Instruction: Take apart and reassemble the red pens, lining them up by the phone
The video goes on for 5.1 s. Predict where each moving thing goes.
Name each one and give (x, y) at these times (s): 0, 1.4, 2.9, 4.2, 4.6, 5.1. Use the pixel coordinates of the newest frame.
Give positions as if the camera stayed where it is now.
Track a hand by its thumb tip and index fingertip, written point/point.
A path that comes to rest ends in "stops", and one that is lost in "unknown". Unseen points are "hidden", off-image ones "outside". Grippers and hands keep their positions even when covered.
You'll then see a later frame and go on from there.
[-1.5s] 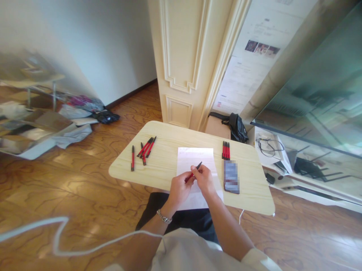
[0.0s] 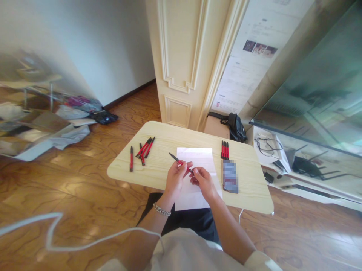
red and black pen: (181, 163) (215, 169) (213, 158) (218, 164) (214, 165) (210, 170)
left hand: (187, 164)/(187, 165) (193, 168)/(194, 166) (199, 166)/(199, 158) (196, 171)/(197, 167) (206, 173)/(206, 170) (204, 160)/(201, 164)
right hand: (196, 170)/(193, 170) (228, 154)/(219, 156) (207, 155)/(205, 157) (232, 154)/(221, 161) (227, 157)/(223, 155) (213, 179)/(212, 175)

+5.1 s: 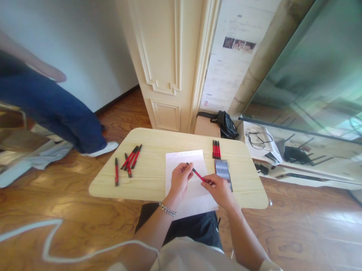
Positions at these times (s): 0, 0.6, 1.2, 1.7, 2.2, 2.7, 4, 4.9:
red and black pen: (199, 175) (225, 148) (221, 150) stops
red and black pen: (117, 172) (117, 172) (117, 172) (117, 172) (117, 172) (115, 171) (186, 172) (189, 176)
left hand: (192, 165)/(190, 169) (198, 171)/(197, 169) (194, 177)/(194, 176) (190, 177)/(191, 175) (144, 168)/(145, 167) (116, 177)/(115, 179) (189, 179)/(185, 181) (180, 179)/(182, 181)
right hand: (204, 183)/(202, 179) (226, 151)/(226, 151) (223, 152)/(222, 153) (222, 152)/(222, 152) (203, 163)/(202, 162) (191, 177)/(191, 171) (192, 175)/(192, 168) (186, 165)/(190, 167)

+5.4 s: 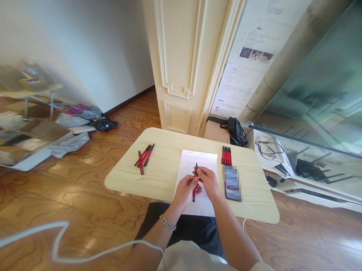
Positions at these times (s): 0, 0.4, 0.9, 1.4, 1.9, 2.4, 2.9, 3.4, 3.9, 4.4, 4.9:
red and black pen: (195, 185) (195, 191) (196, 192) (196, 188) (195, 187) (195, 187) (195, 190) (185, 193) (187, 192) stops
black pen grip and tip: hidden hidden hidden hidden hidden hidden (202, 164) (194, 166) (192, 169) stops
thin ink refill: hidden hidden hidden hidden hidden hidden (199, 174) (188, 174) (190, 173) (192, 176) (192, 176)
left hand: (198, 177)/(199, 182) (199, 178)/(200, 187) (200, 181)/(203, 188) (202, 179)/(203, 180) (200, 178)/(202, 181) (200, 178)/(202, 180) (200, 180)/(201, 179) (190, 181)/(191, 179) (191, 179)/(193, 178) stops
right hand: (198, 169)/(194, 169) (202, 167)/(196, 171) (203, 168)/(196, 169) (202, 168)/(200, 167) (202, 167)/(197, 167) (200, 169)/(198, 169) (204, 163)/(201, 161) (193, 167)/(194, 167) (195, 165)/(193, 170) (198, 167)/(199, 171) (198, 166)/(198, 171)

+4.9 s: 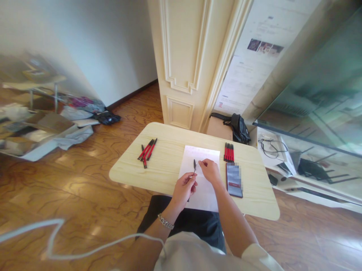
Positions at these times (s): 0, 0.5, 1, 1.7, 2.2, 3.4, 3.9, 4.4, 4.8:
red and black pen: (191, 188) (193, 191) (193, 190) (199, 187) (198, 191) (210, 168) stops
thin ink refill: (195, 171) (209, 160) (203, 166) stops
left hand: (196, 176)/(197, 175) (201, 180)/(202, 179) (198, 178)/(199, 176) (204, 176)/(200, 176) (203, 179)/(201, 178) (199, 175)/(197, 173) (196, 175)/(195, 178) (194, 177)/(195, 182) (194, 178)/(195, 183)
right hand: (200, 161)/(200, 167) (208, 157)/(206, 161) (202, 163)/(203, 166) (202, 174)/(197, 177) (207, 164)/(206, 166) (211, 167)/(211, 168) (215, 167)/(214, 171) (213, 168)/(213, 171) (210, 163)/(212, 167)

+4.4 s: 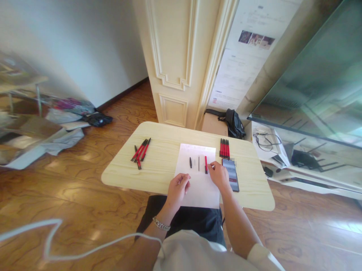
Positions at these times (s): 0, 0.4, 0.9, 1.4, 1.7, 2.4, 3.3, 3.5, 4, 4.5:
red and black pen: (206, 165) (206, 164) (193, 175) (186, 175) (187, 175) (191, 178) (188, 176) (188, 177) (190, 178) (191, 176)
left hand: (189, 175)/(191, 180) (189, 176)/(190, 181) (194, 173)/(195, 167) (192, 173)/(194, 172) (192, 173)/(194, 172) (196, 178)/(199, 174) (193, 176)/(195, 172) (193, 176)/(195, 172) (195, 178)/(196, 173) (196, 178)/(198, 174)
right hand: (209, 165)/(209, 167) (205, 160)/(208, 164) (196, 173)/(192, 174) (204, 165)/(201, 162) (204, 164)/(202, 164) (201, 170)/(194, 170) (202, 161)/(202, 161) (201, 158)/(200, 155) (205, 155)/(204, 154) (198, 167)/(196, 169)

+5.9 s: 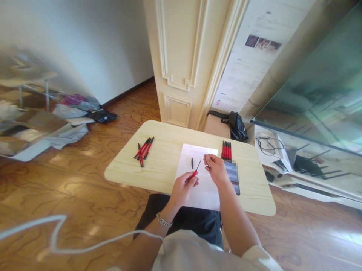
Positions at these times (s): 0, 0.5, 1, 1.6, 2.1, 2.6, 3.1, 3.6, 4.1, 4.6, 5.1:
black pen grip and tip: (192, 163) (192, 163) (192, 163) (192, 163) (192, 163) (192, 163) (192, 163) (197, 158) (203, 153) (198, 164) (198, 164)
right hand: (207, 158)/(204, 157) (206, 156)/(205, 156) (205, 158)/(204, 157) (206, 157)/(204, 157) (204, 159)/(203, 159) (205, 159)/(203, 158) (198, 163)/(196, 162) (197, 155)/(197, 156) (206, 151)/(205, 149) (200, 159)/(200, 157) (199, 163)/(199, 160)

